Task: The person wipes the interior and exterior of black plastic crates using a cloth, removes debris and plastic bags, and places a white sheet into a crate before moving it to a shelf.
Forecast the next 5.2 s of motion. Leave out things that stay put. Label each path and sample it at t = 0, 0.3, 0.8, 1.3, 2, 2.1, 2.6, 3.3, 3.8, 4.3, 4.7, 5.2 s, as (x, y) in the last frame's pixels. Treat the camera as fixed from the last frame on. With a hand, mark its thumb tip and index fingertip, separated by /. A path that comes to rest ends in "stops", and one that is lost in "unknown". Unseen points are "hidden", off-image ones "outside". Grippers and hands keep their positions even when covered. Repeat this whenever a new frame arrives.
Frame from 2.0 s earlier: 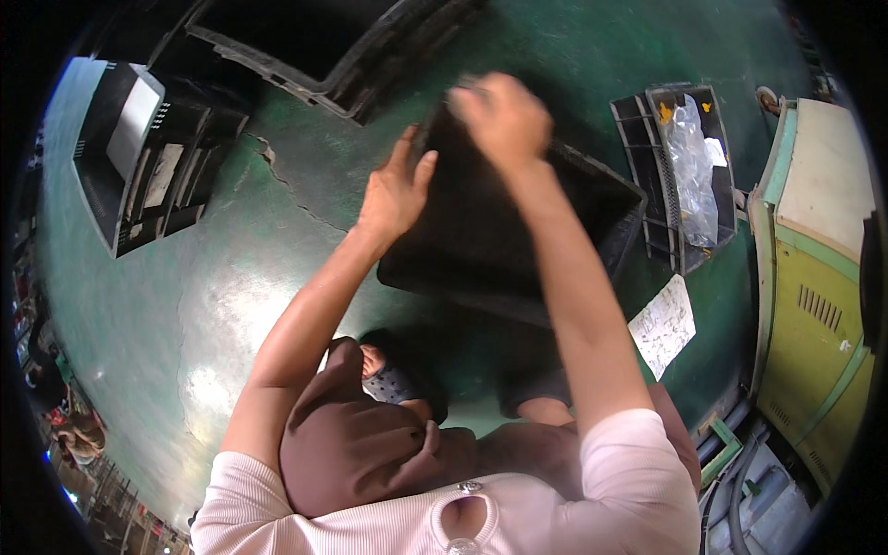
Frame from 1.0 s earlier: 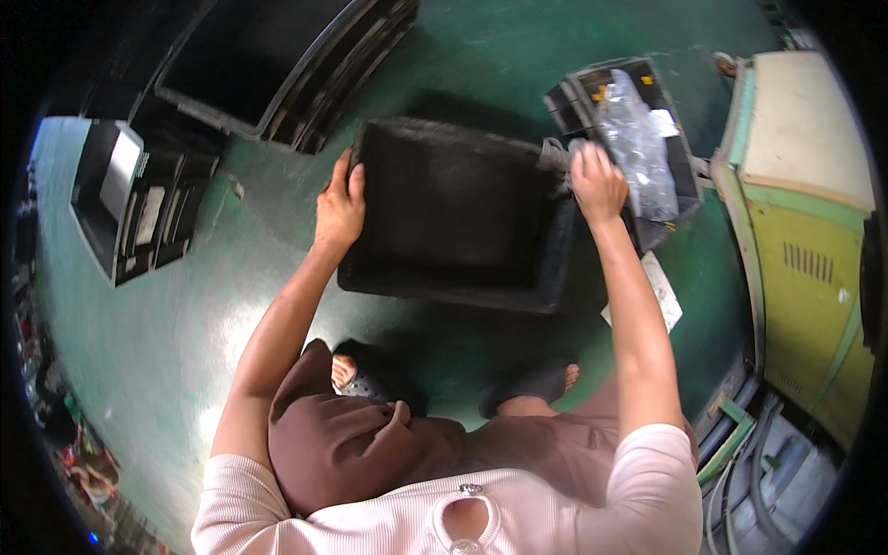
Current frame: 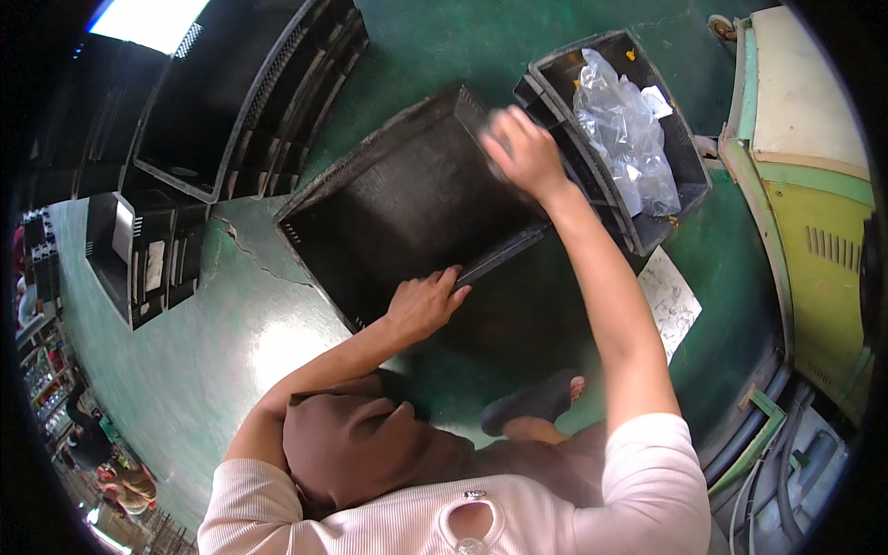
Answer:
black plastic crate: (413, 208) (408, 211) (401, 203) (410, 206) (420, 203) (419, 200) (426, 200) (410, 157) (397, 153) (385, 178) (377, 152) (369, 157)
grey cloth: (495, 142) (507, 171) (564, 207) (471, 177) (459, 100) (443, 91) (569, 328) (607, 261) (456, 233) (387, 224) (416, 204) (467, 109)
left hand: (465, 291)/(455, 267) (470, 299)/(463, 273) (493, 237)/(470, 209) (446, 327)/(456, 296) (451, 327)/(462, 298) (453, 320)/(459, 294) (388, 132)/(372, 96) (396, 124)/(352, 43) (404, 116)/(390, 25) (409, 153)/(392, 66) (398, 90)/(376, 30) (385, 146)/(352, 28)
right hand: (486, 140)/(500, 132) (486, 131)/(502, 128) (592, 194)/(598, 206) (459, 153)/(477, 153) (446, 65)/(465, 69) (437, 74)/(456, 76) (596, 312)/(593, 309) (755, 214)/(714, 180) (382, 203)/(388, 168) (391, 212)/(387, 190) (420, 193)/(414, 178) (481, 129)/(463, 103)

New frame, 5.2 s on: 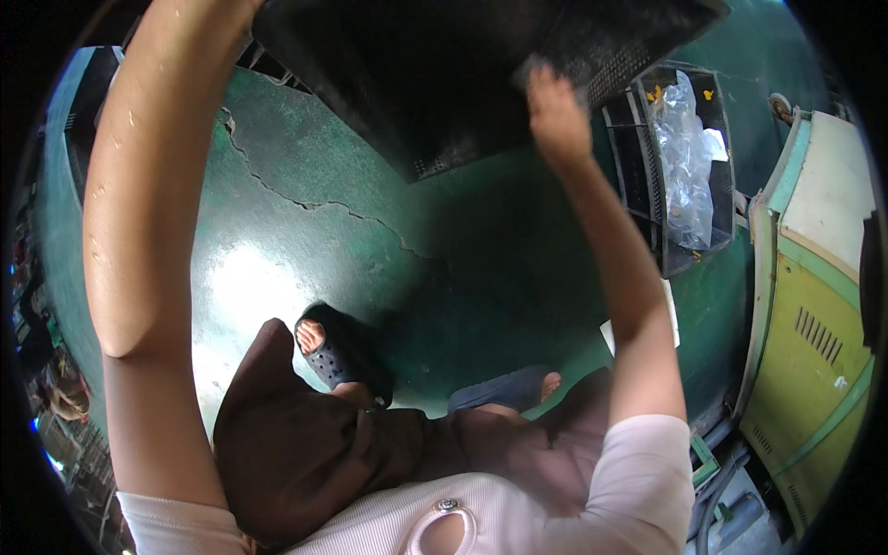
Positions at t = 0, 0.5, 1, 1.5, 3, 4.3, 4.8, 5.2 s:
black plastic crate: (465, 67) (474, 78) (481, 89) (521, 32) (475, 180) (469, 147) (531, 96) (551, 84)
grey cloth: (531, 72) (518, 78) (504, 85) (491, 91) hidden (590, 202) (634, 266) (577, 286)
right hand: (538, 96)/(529, 65) (574, 53)/(568, 30) (599, 61)/(592, 31) (480, 111)/(482, 86) (523, 125)/(526, 99) (607, 210)/(614, 210) (709, 227)/(706, 218) (567, 242)/(558, 236)

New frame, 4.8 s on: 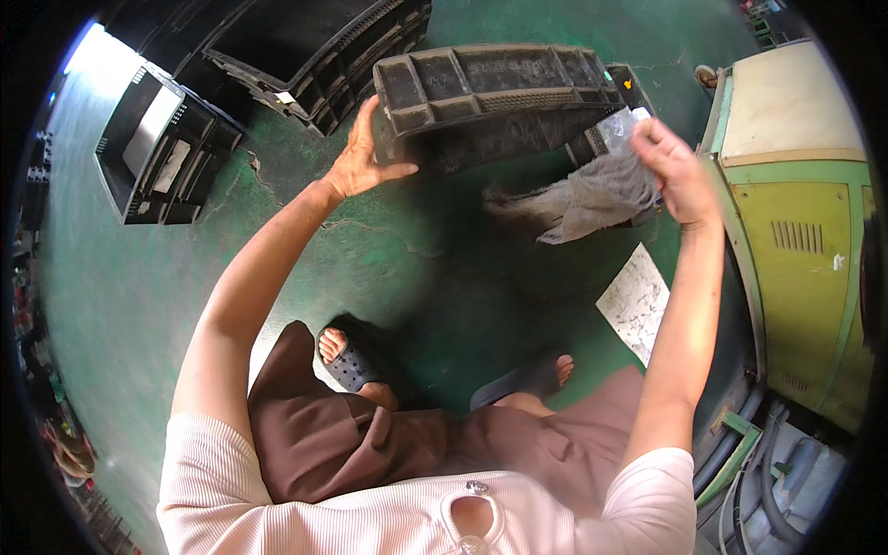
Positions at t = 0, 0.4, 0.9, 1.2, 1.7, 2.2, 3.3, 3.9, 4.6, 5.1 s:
black plastic crate: (493, 108) (503, 95) (456, 119) (436, 114) (439, 121) (418, 123) (450, 179) stops
grey cloth: (590, 194) (554, 225) (653, 127) (535, 68) (472, 123) (481, 105) (520, 172) (433, 151) (394, 230) (430, 176)
left hand: (412, 172)/(369, 91) (421, 154)/(391, 62) (531, 53)/(486, 7) (523, 26)/(476, 4) (529, 59)/outside (510, 72)/(480, 1) (377, 111)/(373, 111) (361, 152)/(354, 139) (362, 150)/(355, 134) (352, 193)/(319, 176)
right hand: (630, 144)/(628, 142) (536, 191)/(529, 192) (756, 72)/(726, 27) (610, 46)/(616, 36) (465, 144)/(459, 130) (490, 132)/(477, 105) (535, 163)/(537, 148) (424, 161)/(446, 145) (396, 241)/(386, 221) (421, 181)/(427, 166)

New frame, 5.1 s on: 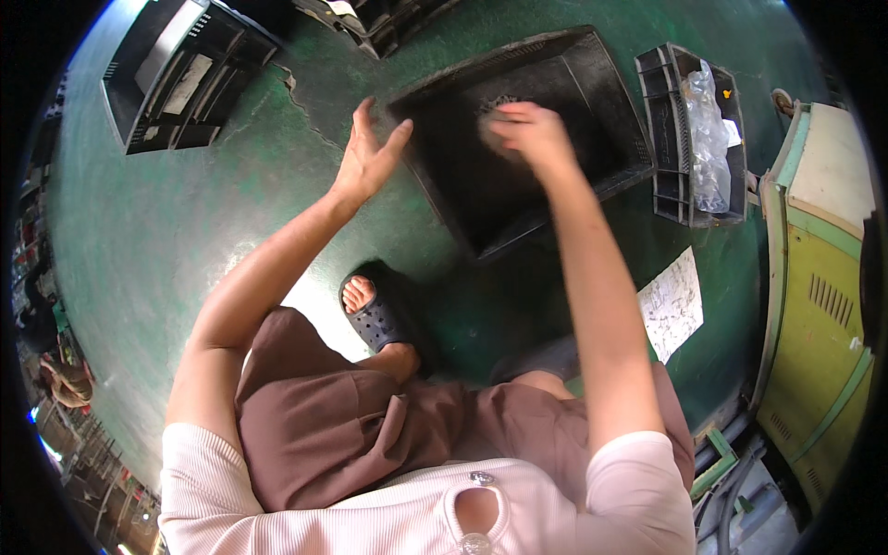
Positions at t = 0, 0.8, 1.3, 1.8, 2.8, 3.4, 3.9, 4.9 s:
black plastic crate: (520, 139) (520, 139) (523, 138) (520, 158) (517, 161) (527, 163) (518, 184) (513, 191)
grey cloth: (499, 125) (401, 126) (409, 109) (457, 158) (405, 199) (532, 111) (454, 143) (416, 218)
left hand: (407, 129)/(367, 103) (415, 141)/(426, 144) (413, 134)/(395, 110) (408, 100)/(398, 107) (416, 102)/(403, 113) (422, 20)/(406, 6) (437, 128)/(433, 119) (434, 130)/(429, 134)
right hand: (489, 128)/(496, 112) (397, 117)/(411, 108) (409, 104)/(426, 92) (442, 150)/(437, 145) (416, 206)/(424, 189) (600, 93)/(574, 71) (445, 166)/(455, 139) (422, 220)/(424, 184)

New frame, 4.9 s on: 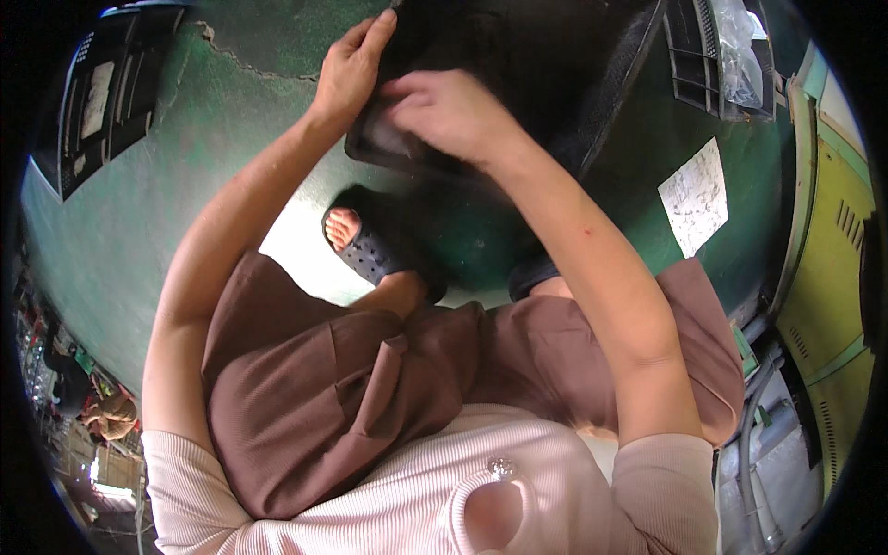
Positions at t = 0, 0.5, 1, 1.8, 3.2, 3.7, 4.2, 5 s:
black plastic crate: (506, 76) (502, 83) (500, 57) (493, 38) (515, 33) (512, 19) (534, 10) outside
grey cloth: (388, 128) (383, 124) (391, 80) (552, 7) outside (439, 1) (536, 60) (563, 97)
left hand: (390, 21)/(388, 28) (384, 19)/(392, 33) outside outside outside outside unknown
right hand: (396, 129)/(392, 86) (390, 126)/(404, 97) (401, 70)/(410, 51) (579, 6)/(596, 6) outside outside (521, 78)/(519, 52) (579, 94)/(575, 77)

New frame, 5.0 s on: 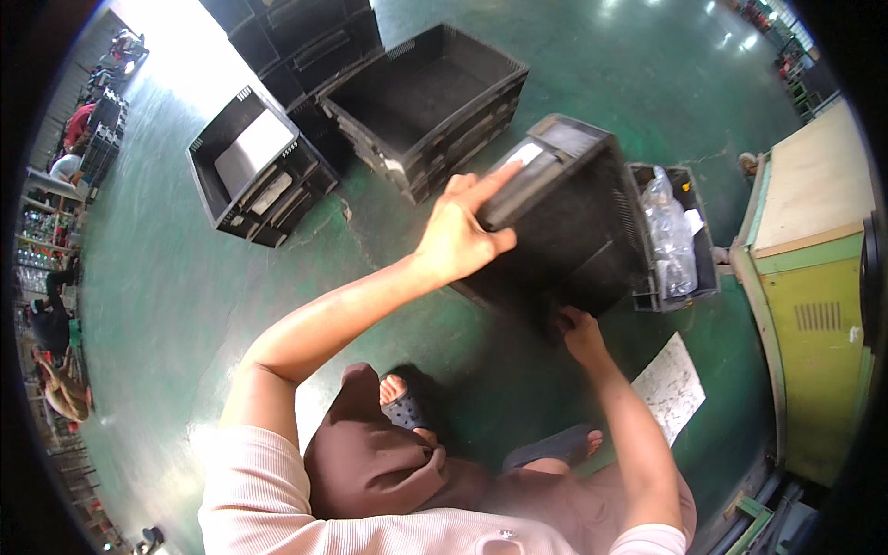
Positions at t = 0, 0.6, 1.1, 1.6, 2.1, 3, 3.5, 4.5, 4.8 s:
black plastic crate: (558, 222) (418, 66) (407, 57) (421, 54) stops
grey cloth: (552, 322) (691, 295) (624, 331) (575, 324) stops
black crate with yellow stains: (672, 236) (672, 236) (672, 236) (672, 236) (662, 288) (661, 289) (661, 289) (674, 298) (707, 294)
clear plastic bag: (669, 233) (669, 233) (669, 233) (669, 233) (669, 233) (669, 233) (624, 271) (510, 195) (579, 277)
left hand: (504, 236)/(515, 168) (348, 91)/(320, 98) (341, 84)/(319, 100) (348, 96)/(307, 83) (625, 268)/(655, 258) (555, 237)/(564, 232) (642, 295)/(641, 236) (517, 178)/(514, 166) (580, 263)/(570, 246)
right hand: (560, 317)/(558, 307) (734, 292)/(726, 269) (646, 325)/(632, 309) (651, 324)/(644, 330) (651, 366)/(658, 359) (676, 344)/(697, 329) (657, 286)/(657, 278) (689, 354)/(703, 344) (711, 351)/(735, 327)

